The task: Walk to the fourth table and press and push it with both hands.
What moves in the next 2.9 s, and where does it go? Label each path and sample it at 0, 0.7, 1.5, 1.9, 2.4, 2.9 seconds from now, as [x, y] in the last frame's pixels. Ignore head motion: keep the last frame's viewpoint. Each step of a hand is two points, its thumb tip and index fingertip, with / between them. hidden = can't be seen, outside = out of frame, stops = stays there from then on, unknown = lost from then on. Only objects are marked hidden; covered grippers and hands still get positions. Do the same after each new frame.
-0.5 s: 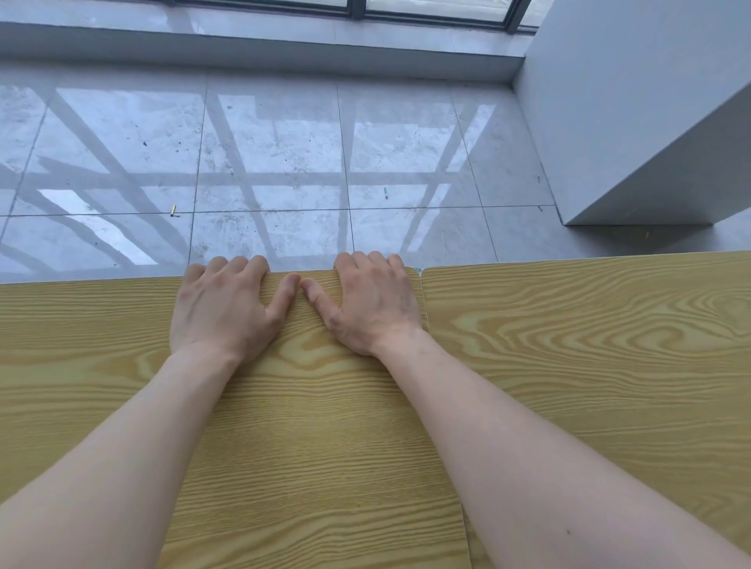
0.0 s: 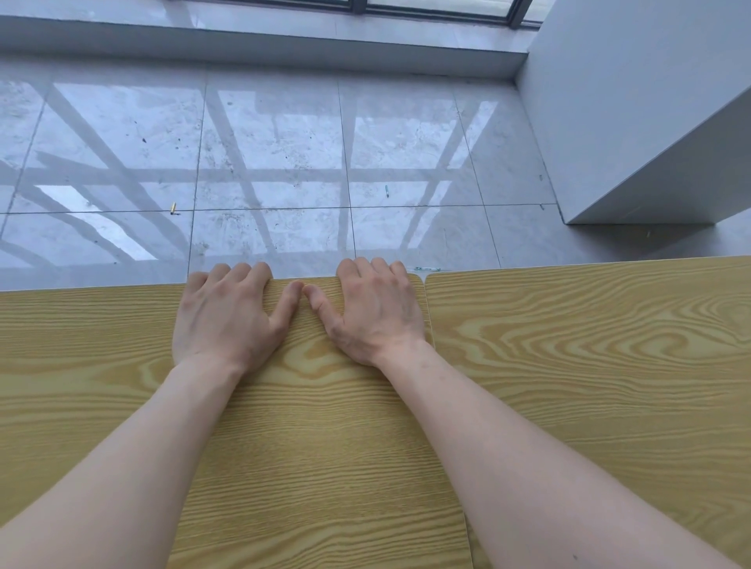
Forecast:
left hand: [295, 285]/[264, 303] [282, 300]/[260, 269] outside outside outside outside
right hand: [311, 285]/[346, 289] [332, 305]/[353, 265] outside outside outside outside

